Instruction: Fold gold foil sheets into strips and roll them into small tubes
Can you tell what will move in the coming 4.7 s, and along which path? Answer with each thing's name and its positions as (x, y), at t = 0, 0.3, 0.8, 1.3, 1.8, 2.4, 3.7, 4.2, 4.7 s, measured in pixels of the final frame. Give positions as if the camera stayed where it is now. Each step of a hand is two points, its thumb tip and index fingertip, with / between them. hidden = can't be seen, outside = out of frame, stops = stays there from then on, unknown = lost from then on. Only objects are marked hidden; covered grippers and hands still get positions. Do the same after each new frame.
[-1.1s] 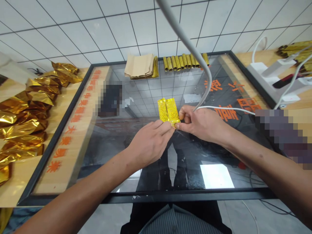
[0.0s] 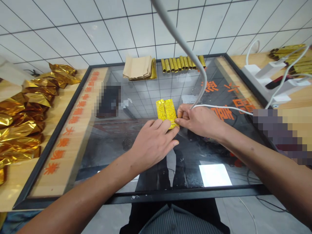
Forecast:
left hand: (178, 141)/(176, 129) (179, 142)/(177, 128) (179, 143)/(177, 129) (178, 142)/(177, 129) (178, 142)/(177, 130) (180, 155)/(178, 137) (181, 150)/(170, 129) (179, 148)/(168, 130) (178, 148)/(168, 133)
right hand: (179, 120)/(182, 119) (179, 120)/(182, 119) (180, 118)/(182, 118) (178, 116)/(180, 116) (179, 124)/(166, 124) (181, 123)/(168, 125) stops

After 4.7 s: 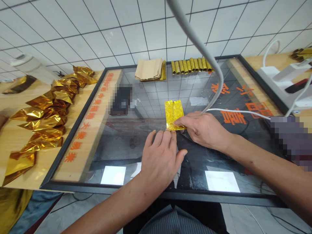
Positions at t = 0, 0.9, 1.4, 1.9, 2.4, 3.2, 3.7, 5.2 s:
left hand: (184, 149)/(175, 133) (184, 146)/(177, 130) (185, 146)/(180, 130) (178, 148)/(173, 130) (174, 149)/(171, 132) (173, 147)/(173, 136) (178, 148)/(179, 138) (179, 146)/(179, 137)
right hand: (187, 124)/(176, 125) (188, 125)/(176, 126) (188, 125)/(177, 126) (188, 125)/(176, 127) (188, 125)/(176, 126) (188, 125)/(175, 126) (190, 122)/(178, 124) (184, 123)/(180, 111)

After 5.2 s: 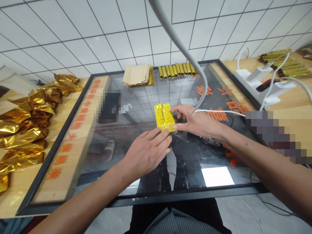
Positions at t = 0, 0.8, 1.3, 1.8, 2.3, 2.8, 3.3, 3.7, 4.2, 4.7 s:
left hand: (171, 148)/(171, 139) (171, 148)/(171, 139) (170, 148)/(171, 138) (170, 148)/(171, 139) (170, 149)/(171, 139) (171, 149)/(171, 139) (170, 149)/(171, 139) (162, 152)/(167, 139) (159, 151)/(163, 136) (158, 149)/(161, 136)

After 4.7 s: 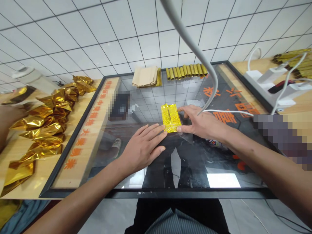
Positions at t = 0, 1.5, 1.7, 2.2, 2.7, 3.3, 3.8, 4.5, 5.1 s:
folded gold foil sheet: (171, 118) (171, 118) (171, 118) (173, 118) (178, 121) (179, 125) (181, 126) (180, 126) (176, 128)
left hand: (163, 147)/(167, 135) (174, 143)/(178, 133) (171, 140)/(179, 132) (172, 131)/(176, 130) (167, 128)/(172, 129) (163, 125)/(170, 127) (165, 122)/(172, 126) (164, 124)/(175, 124) (164, 125)/(175, 125)
right hand: (178, 128)/(177, 114) (183, 126)/(178, 117) (183, 122)/(179, 118) (184, 115)/(183, 116) (186, 110)/(183, 111) (184, 113)/(184, 117) (185, 111)/(181, 113) (183, 110)/(175, 109) (180, 110)/(179, 112)

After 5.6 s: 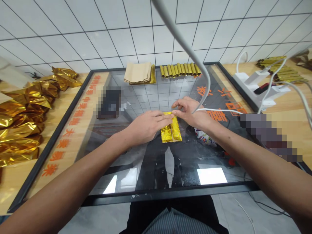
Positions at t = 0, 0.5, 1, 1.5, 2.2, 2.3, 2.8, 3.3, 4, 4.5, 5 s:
folded gold foil sheet: (171, 127) (171, 127) (171, 127) (171, 127) (170, 123) (168, 120) (169, 120) (168, 121) (168, 121) (166, 120) (165, 119)
left hand: (160, 125)/(173, 123) (161, 126)/(172, 124) (161, 126)/(171, 123) (153, 124)/(165, 121) (152, 122)/(162, 117) (151, 122)/(161, 116) (151, 121)/(160, 115) (161, 129)/(171, 123) (166, 138)/(172, 128) (165, 137)/(169, 127) (161, 128)/(166, 128)
right hand: (174, 111)/(173, 108) (175, 115)/(173, 110) (177, 111)/(170, 111) (183, 121)/(168, 117) (187, 116)/(171, 112) (188, 114)/(171, 107) (183, 119)/(170, 112) (180, 121)/(168, 116) (179, 135)/(177, 132) (181, 128)/(182, 132) (176, 131)/(173, 127)

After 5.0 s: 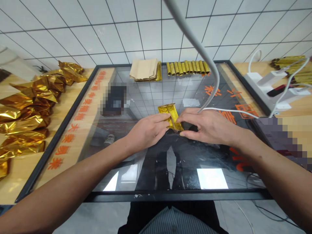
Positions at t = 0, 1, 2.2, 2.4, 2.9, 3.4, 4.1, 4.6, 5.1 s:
folded gold foil sheet: (170, 118) (168, 118) (168, 115) (167, 115) stops
left hand: (166, 127)/(171, 128) (162, 128)/(166, 127) (162, 122)/(161, 128) (162, 122)/(160, 128) (164, 126)/(165, 128) (163, 126)/(165, 129) (161, 123)/(160, 128) (160, 123)/(158, 129) (160, 124)/(157, 129)
right hand: (182, 131)/(179, 127) (178, 128)/(173, 127) (174, 121)/(177, 127) (173, 121)/(177, 126) (174, 127)/(169, 127) (174, 126)/(171, 127) (171, 120)/(176, 126) (171, 120)/(178, 125) (172, 120)/(178, 123)

